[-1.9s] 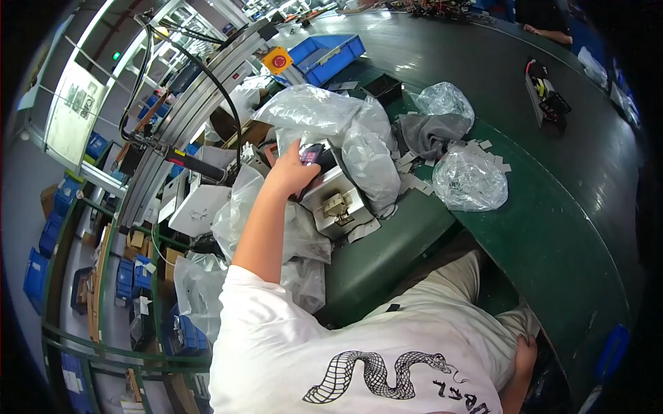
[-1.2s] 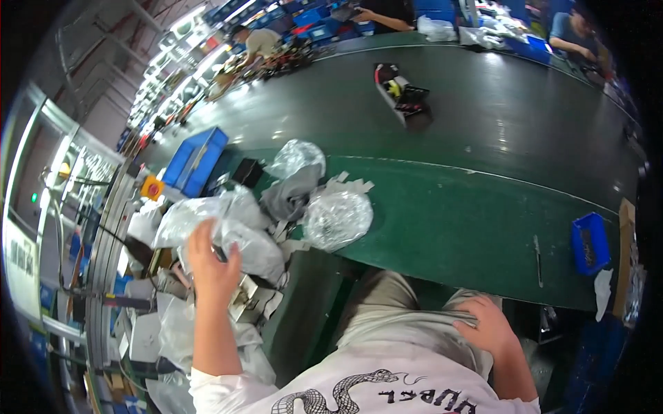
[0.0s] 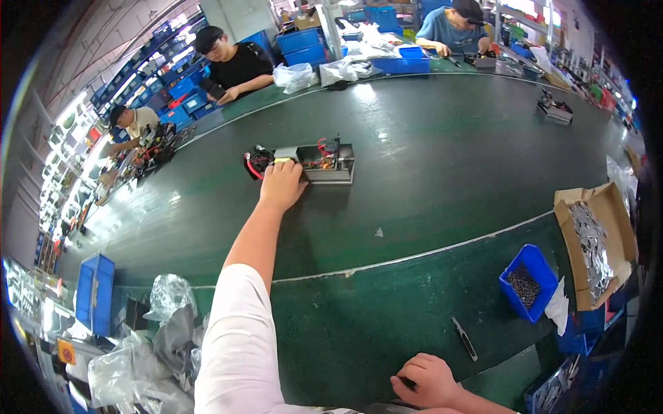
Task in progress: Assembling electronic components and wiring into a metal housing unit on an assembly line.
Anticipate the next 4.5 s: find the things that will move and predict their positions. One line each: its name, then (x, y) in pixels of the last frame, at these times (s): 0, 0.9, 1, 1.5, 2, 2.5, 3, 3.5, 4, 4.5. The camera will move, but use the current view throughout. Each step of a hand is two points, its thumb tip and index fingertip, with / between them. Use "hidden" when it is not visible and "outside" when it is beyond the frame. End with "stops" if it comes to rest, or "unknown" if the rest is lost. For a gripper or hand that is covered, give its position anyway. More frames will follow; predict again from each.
open metal inverter housing with circuit board: (306, 165) (332, 327) (334, 335) (344, 354) (339, 381) (336, 381) (317, 387) (330, 375) (332, 377) (339, 379)
left hand: (303, 187)/(297, 169) (334, 368)/(322, 356) (336, 376)/(324, 364) (361, 391)/(349, 387) outside (280, 394)/(251, 338) (304, 406)/(290, 359) (302, 405)/(315, 373) (294, 409)/(296, 371) (288, 412)/(292, 373)
right hand: (394, 380)/(404, 380) (419, 338)/(421, 342) (420, 335)/(422, 339) (426, 327)/(430, 336) (473, 352)/(475, 360) (337, 405)/(362, 406) outside outside stops

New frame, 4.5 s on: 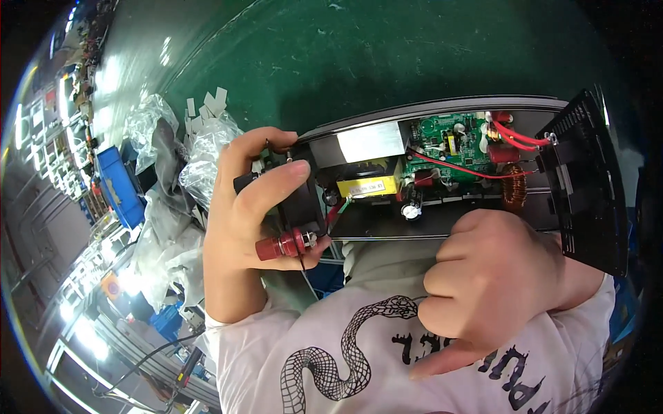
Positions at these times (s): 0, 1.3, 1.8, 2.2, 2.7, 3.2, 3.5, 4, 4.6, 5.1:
open metal inverter housing with circuit board: (425, 174) (427, 167) (457, 150) (444, 151) (439, 140) (438, 134) (446, 134) (460, 129) (458, 119) (455, 140)
left hand: (326, 240)/(309, 166) (365, 229)/(339, 171) (385, 212)/(382, 135) (366, 231)/(365, 132) (394, 227)/(396, 153) (394, 219)/(401, 141) (396, 224)/(399, 136) (386, 220)/(394, 133) (384, 215)/(390, 121) (378, 206)/(344, 133)
right hand: (423, 360)/(476, 303) (419, 369)/(471, 303) (426, 354)/(483, 286) (447, 292)/(498, 267) (502, 254)/(518, 220) (558, 285)/(533, 244) (551, 276)/(534, 241) (584, 337)/(559, 232) (580, 335)/(578, 278) (547, 211)/(566, 190)

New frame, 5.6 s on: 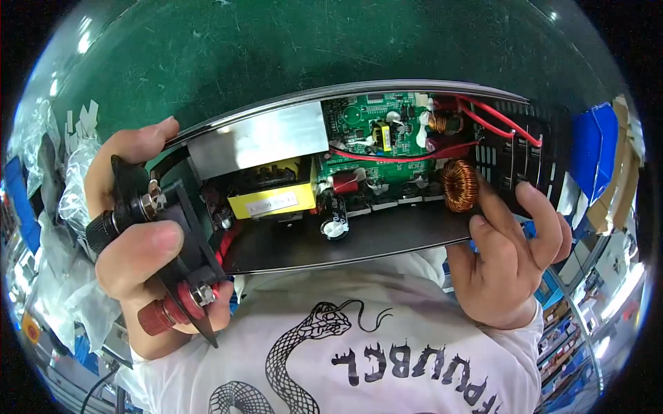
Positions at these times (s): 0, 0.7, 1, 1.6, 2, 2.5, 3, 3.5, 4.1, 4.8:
open metal inverter housing with circuit board: (337, 178) (328, 175) (328, 173) (351, 209) (351, 209) (351, 209) (351, 209) (351, 209) (351, 209) (341, 190)
small metal screws: hidden hidden hidden hidden hidden hidden (360, 297) (336, 282) (352, 277) hidden
left hand: (233, 278)/(164, 229) (234, 291)/(143, 219) (230, 278)/(154, 202) (192, 274)/(100, 240) (260, 281)/(238, 278) (285, 290)/(284, 287) (349, 300)/(356, 286) (328, 269)/(336, 262) (335, 284)/(335, 281) (346, 198)/(337, 197)
right hand: (472, 237)/(481, 232) (461, 229)/(477, 238) (451, 222)/(476, 231) (583, 213)/(599, 204) (577, 118)/(575, 112) (602, 118)/(599, 115) (368, 305)/(362, 295) (347, 305)/(345, 301) (371, 278)/(370, 265) (434, 257)/(437, 259)

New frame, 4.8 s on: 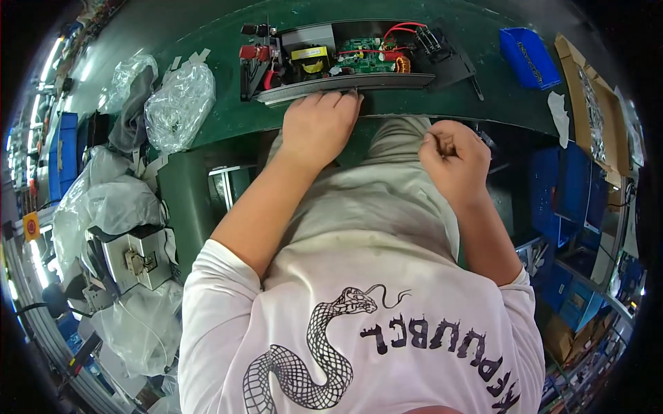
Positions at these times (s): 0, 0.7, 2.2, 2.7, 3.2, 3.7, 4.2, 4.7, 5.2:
open metal inverter housing with circuit board: (347, 62) (348, 59) (346, 58) (342, 85) (344, 86) (346, 87) stops
left hand: (356, 103)/(350, 100) (356, 101)/(349, 105) (353, 95)/(346, 79) (344, 145)/(350, 123) (344, 146)/(347, 130) (342, 144)/(345, 126) (355, 129)/(360, 111) (355, 133)/(354, 128) (353, 134)/(352, 131)
right hand: (428, 137)/(428, 132) (389, 98)/(389, 91) (395, 98)/(402, 71) (399, 141)/(405, 125) (403, 143)/(408, 129) (403, 142)/(407, 128) (400, 136)/(402, 119) (401, 130)/(392, 113) (400, 130)/(391, 115)

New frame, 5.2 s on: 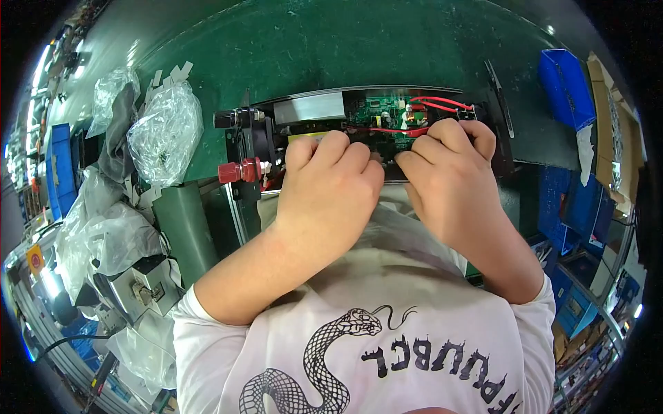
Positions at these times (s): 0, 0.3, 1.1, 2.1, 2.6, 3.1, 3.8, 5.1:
open metal inverter housing with circuit board: (365, 135) (366, 134) (364, 135) (356, 115) (353, 113) (353, 113) (353, 113) (340, 126)
left hand: (365, 183)/(364, 179) (365, 184)/(364, 183) (359, 191)/(365, 175) (381, 165)/(379, 160) (180, 160)/(178, 162) (176, 155)/(175, 151) (320, 247)/(318, 246) (306, 231)/(306, 231)
right hand: (418, 179)/(410, 162) (417, 179)/(413, 172) (430, 181)/(417, 155) (432, 156)/(421, 147) (449, 190)/(443, 185) (431, 197)/(423, 202) (337, 245)/(329, 238) (342, 165)/(344, 160)

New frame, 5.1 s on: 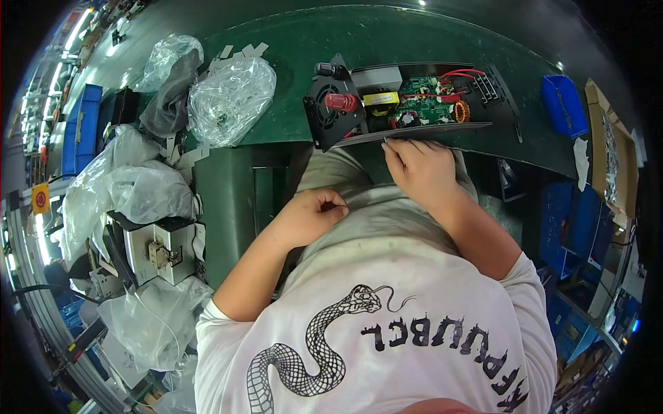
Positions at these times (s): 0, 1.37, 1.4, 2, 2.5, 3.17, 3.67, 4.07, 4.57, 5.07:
open metal inverter housing with circuit board: (404, 106) (420, 98) (420, 96) (425, 92) (422, 87) (438, 81) stops
grey cloth: (169, 100) (169, 100) (169, 100) (169, 100) (169, 100) (175, 88) (375, 100) (403, 113) (406, 150) (397, 159)
left hand: (344, 212)/(342, 213) (338, 194)/(330, 192) (339, 195)/(331, 192) (343, 193)/(334, 190) (353, 182)/(346, 180) (187, 100)/(176, 101) (340, 163)/(344, 153) (364, 182)/(368, 152) (376, 126)/(401, 118) (375, 134)/(383, 127)
right hand: (389, 150)/(391, 145) (387, 143)/(384, 133) (387, 142)/(384, 133) (389, 137)/(384, 132) (405, 134)/(412, 122) (402, 173)/(399, 148) (401, 160)/(388, 130) (414, 133)/(413, 109) (402, 148)/(404, 128) (404, 174)/(401, 149)

